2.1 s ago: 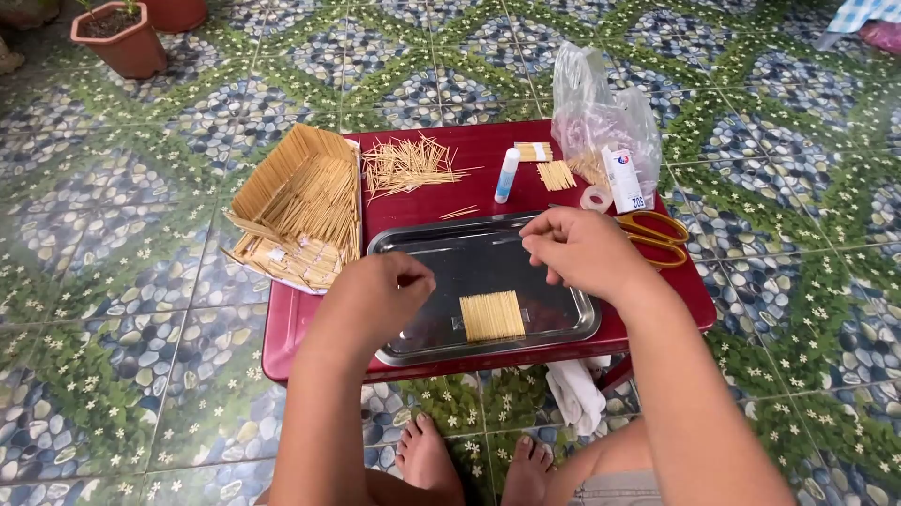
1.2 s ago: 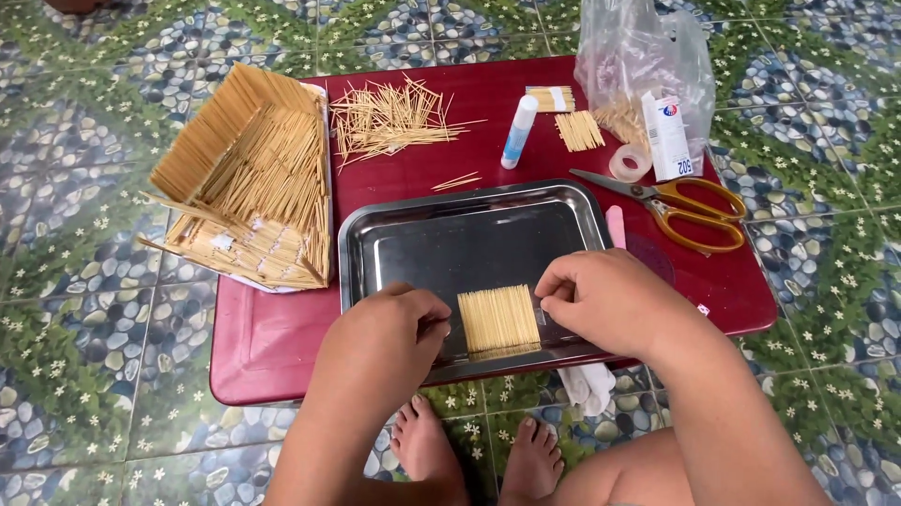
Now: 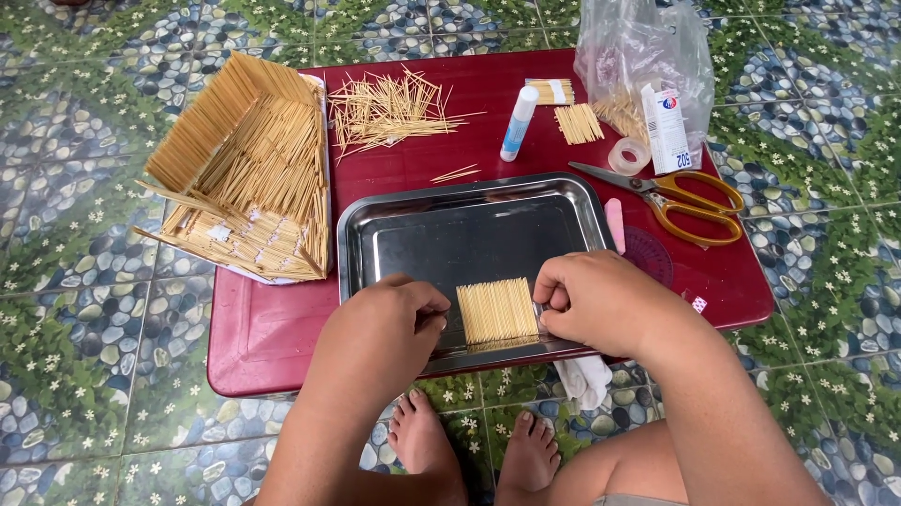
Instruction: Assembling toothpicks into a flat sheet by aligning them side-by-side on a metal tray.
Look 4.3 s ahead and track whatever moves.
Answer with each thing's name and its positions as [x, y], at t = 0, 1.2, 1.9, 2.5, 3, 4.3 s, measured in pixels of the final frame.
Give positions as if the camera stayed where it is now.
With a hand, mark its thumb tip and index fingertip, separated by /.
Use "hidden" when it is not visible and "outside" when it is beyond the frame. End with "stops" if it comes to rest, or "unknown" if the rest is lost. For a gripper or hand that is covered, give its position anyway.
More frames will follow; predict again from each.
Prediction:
left hand: [431, 324]/[439, 313] [430, 324]/[438, 313] [445, 308]/[449, 288] [438, 311]/[442, 293] [431, 309]/[440, 295] [438, 331]/[442, 324]

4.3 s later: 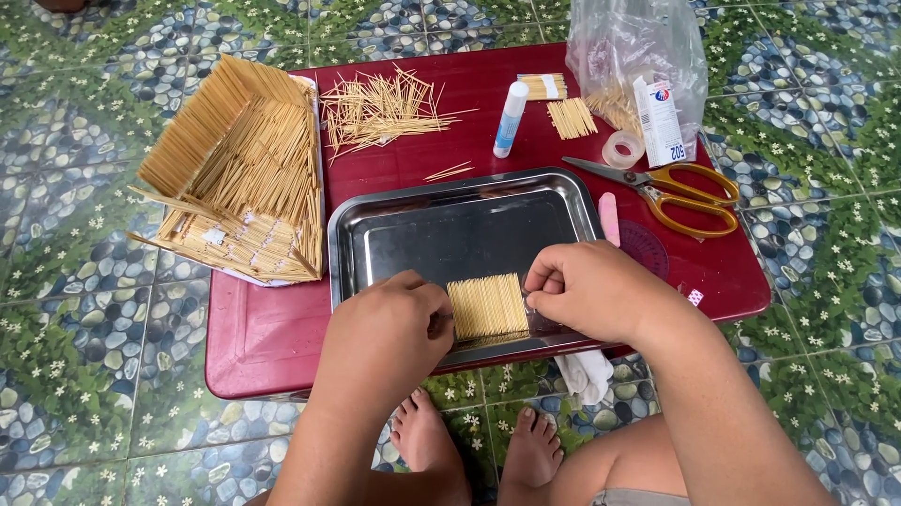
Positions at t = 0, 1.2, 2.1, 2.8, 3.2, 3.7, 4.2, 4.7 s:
left hand: [435, 329]/[439, 322] [434, 319]/[429, 330] [431, 326]/[440, 336] [459, 276]/[460, 247] [485, 291]/[470, 253] [475, 291]/[465, 255] [465, 292]/[459, 258] [459, 303]/[452, 270]

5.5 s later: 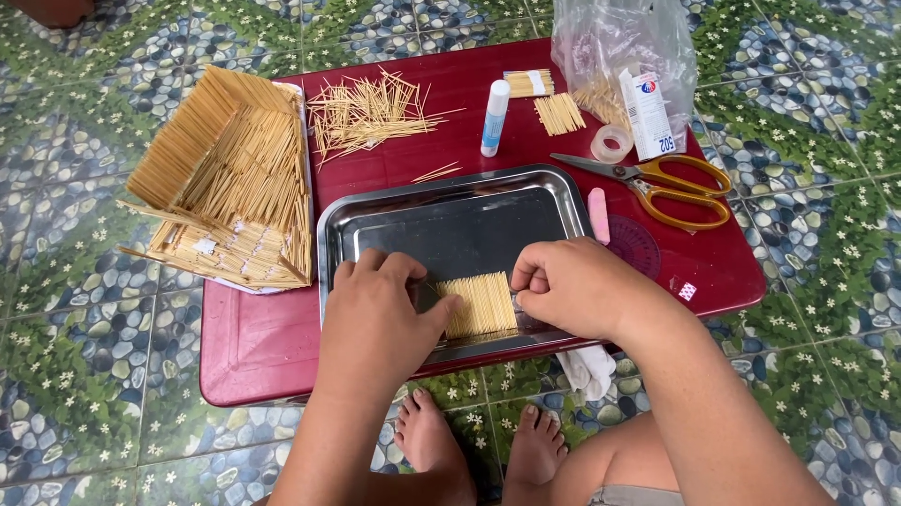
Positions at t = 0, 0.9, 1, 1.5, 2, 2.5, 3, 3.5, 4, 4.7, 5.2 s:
left hand: [450, 303]/[419, 280] [445, 322]/[426, 287] [442, 322]/[427, 286] [433, 324]/[428, 290] [437, 310]/[433, 284] [431, 295]/[431, 285] stops
right hand: [527, 300]/[522, 300] [526, 299]/[524, 300] [526, 300]/[522, 301] [528, 300]/[523, 302] [528, 297]/[523, 299] [523, 287]/[516, 290] [469, 326]/[467, 342] [471, 338]/[491, 363] [468, 327]/[487, 348] [459, 321]/[466, 333] [474, 307]/[472, 318]

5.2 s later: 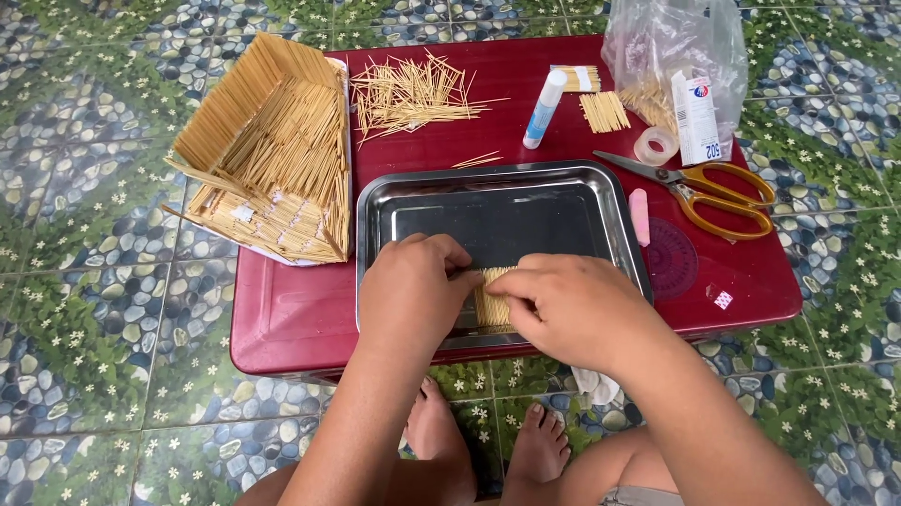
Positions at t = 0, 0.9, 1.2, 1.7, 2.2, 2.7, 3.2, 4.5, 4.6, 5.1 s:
left hand: [468, 277]/[462, 263] [467, 274]/[463, 260] [450, 275]/[457, 266] [451, 311]/[457, 296] stops
right hand: [513, 295]/[508, 307] [571, 292]/[559, 295] [566, 290]/[561, 296] [565, 289]/[560, 298] [565, 290]/[562, 299] [561, 295]/[559, 303] [560, 294]/[559, 304] [553, 293]/[554, 303] [553, 293]/[553, 306] [555, 295]/[558, 318]

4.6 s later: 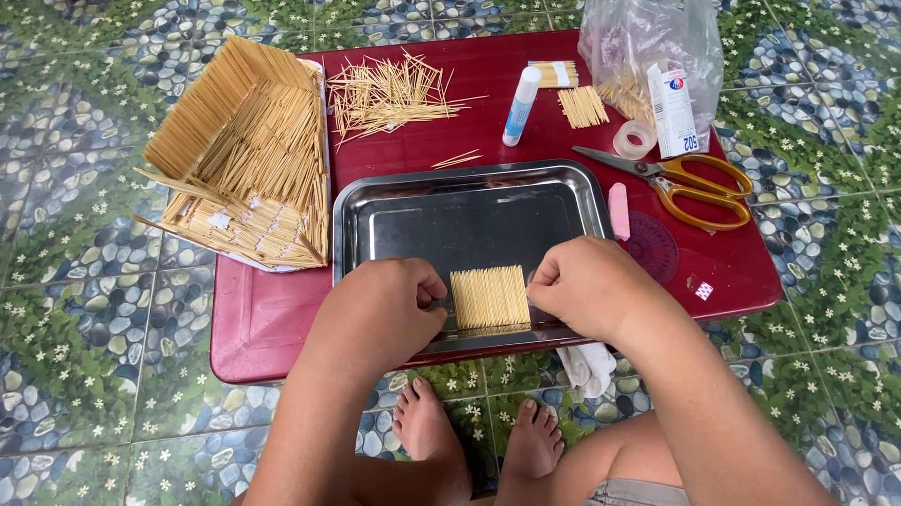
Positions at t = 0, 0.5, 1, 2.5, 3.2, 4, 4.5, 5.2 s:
right hand: [535, 290]/[536, 304] [537, 293]/[541, 315] [542, 291]/[544, 307] [545, 290]/[545, 302] [536, 301]/[537, 320] [532, 299]/[536, 317] [527, 296]/[532, 308] [529, 301]/[542, 327]

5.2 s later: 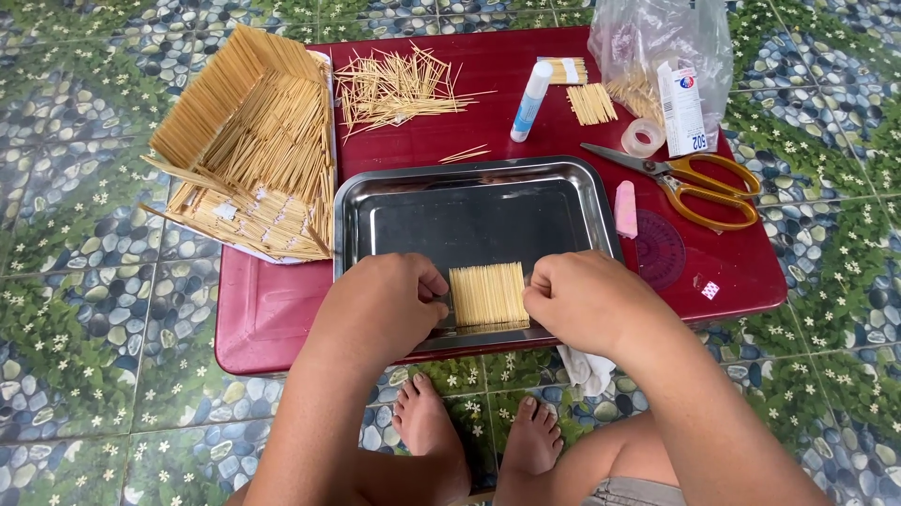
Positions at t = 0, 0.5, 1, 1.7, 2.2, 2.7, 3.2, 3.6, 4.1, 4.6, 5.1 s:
right hand: [536, 296]/[548, 323] [530, 295]/[544, 316] [530, 294]/[539, 314] [526, 296]/[535, 315] [525, 296]/[534, 314] [520, 291]/[530, 312] stops

